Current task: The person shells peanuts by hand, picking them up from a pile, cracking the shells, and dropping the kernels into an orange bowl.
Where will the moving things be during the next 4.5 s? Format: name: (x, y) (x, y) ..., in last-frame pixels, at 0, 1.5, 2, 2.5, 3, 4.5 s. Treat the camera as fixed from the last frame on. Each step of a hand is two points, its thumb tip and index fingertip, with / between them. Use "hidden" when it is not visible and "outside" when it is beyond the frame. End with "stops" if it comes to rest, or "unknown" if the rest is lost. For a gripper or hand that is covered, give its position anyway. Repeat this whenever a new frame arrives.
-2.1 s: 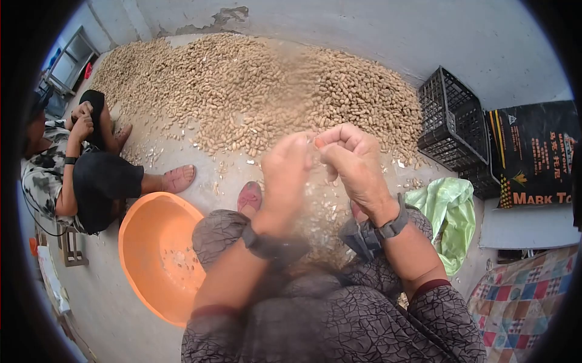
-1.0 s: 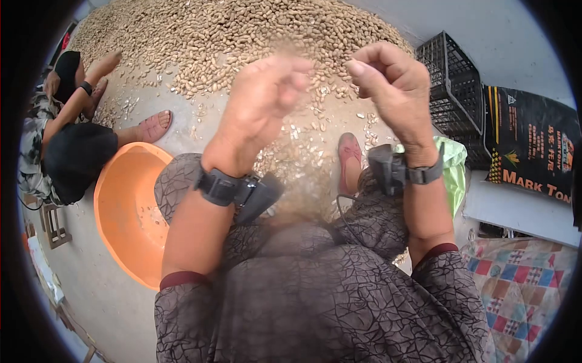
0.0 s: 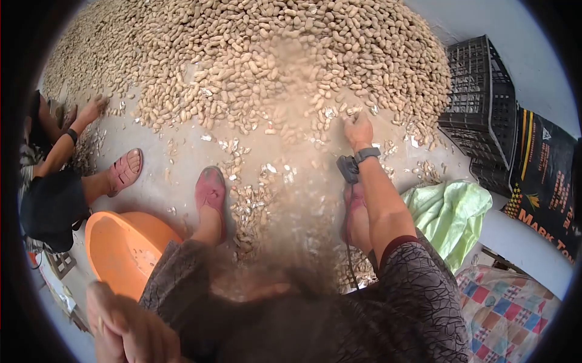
left hand: (93, 300)/(103, 310) (148, 358)/(146, 350) (131, 362)/(137, 362) outside (109, 353)/(120, 356) outside
right hand: (345, 117)/(354, 120) (299, 123)/(298, 122) (283, 148)/(281, 149) (301, 133)/(301, 133) (285, 134)/(286, 130) outside

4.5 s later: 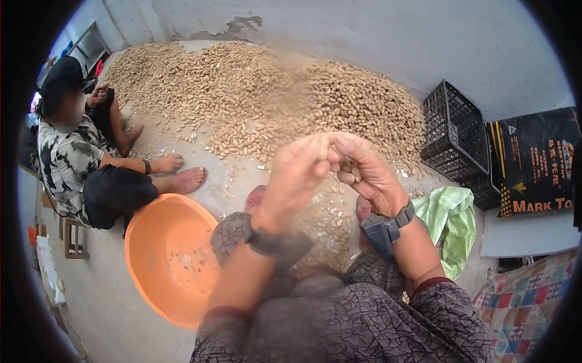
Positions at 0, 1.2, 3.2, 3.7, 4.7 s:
left hand: (317, 139)/(333, 135) (352, 138)/(368, 132) (359, 147)/(366, 143) (349, 165)/(361, 174) (351, 182)/(357, 185)
right hand: (344, 136)/(324, 140) (360, 130)/(350, 141) (348, 140)/(346, 156) (351, 172)/(350, 182) (356, 194)/(358, 202)

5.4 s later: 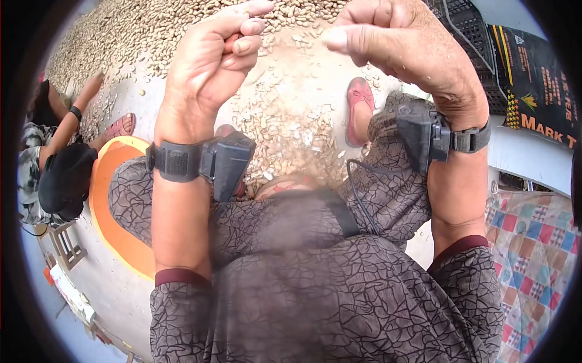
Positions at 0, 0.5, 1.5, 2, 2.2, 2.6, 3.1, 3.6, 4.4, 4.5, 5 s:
handful of unshelled peanuts: hidden (355, 40) (308, 20) (282, 12) outside outside hidden hidden hidden hidden hidden
peanut pod: hidden (323, 10) outside outside outside outside outside outside outside outside hidden
left hand: (253, 9)/(276, 6) (310, 8)/(323, 4) outside/(236, 2) (190, 2)/(220, 4) (179, 1)/outside outside outside outside outside outside outside
right hand: (331, 30)/(348, 52) outside/(314, 29) outside outside outside outside outside outside outside outside outside

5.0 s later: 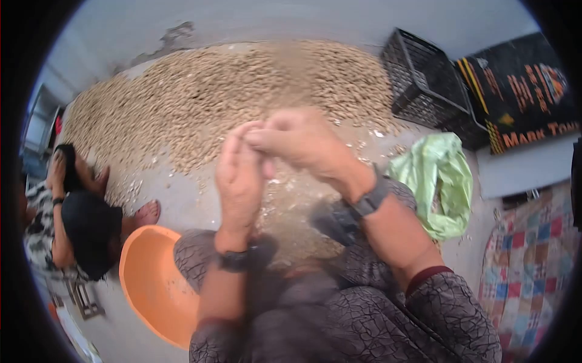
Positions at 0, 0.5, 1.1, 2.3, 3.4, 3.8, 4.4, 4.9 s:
left hand: (253, 137)/(264, 124) (253, 139)/(254, 123) (248, 129)/(254, 130) (292, 138)/(299, 139) (214, 152)/(228, 147) (263, 160)/(271, 150) (130, 203)/(141, 198) (144, 237)/(148, 233)
right hand: (251, 136)/(260, 150) (259, 130)/(266, 148) (283, 124)/(293, 136) (299, 140)/(309, 144) (250, 129)/(263, 158) (257, 116)/(257, 142) (253, 127)/(250, 145) (263, 138)/(249, 141)

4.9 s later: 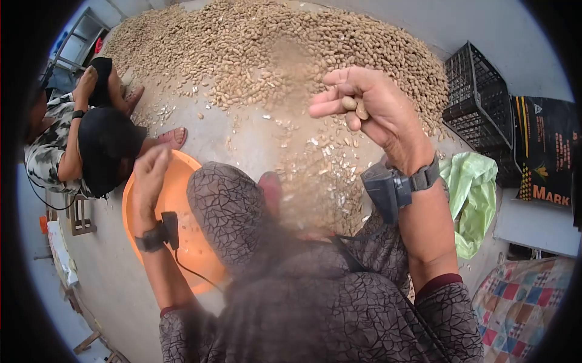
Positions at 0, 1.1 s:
left hand: (166, 155)/(172, 153) (336, 70)/(350, 62)
right hand: (345, 82)/(327, 81) (356, 50)/(341, 63)

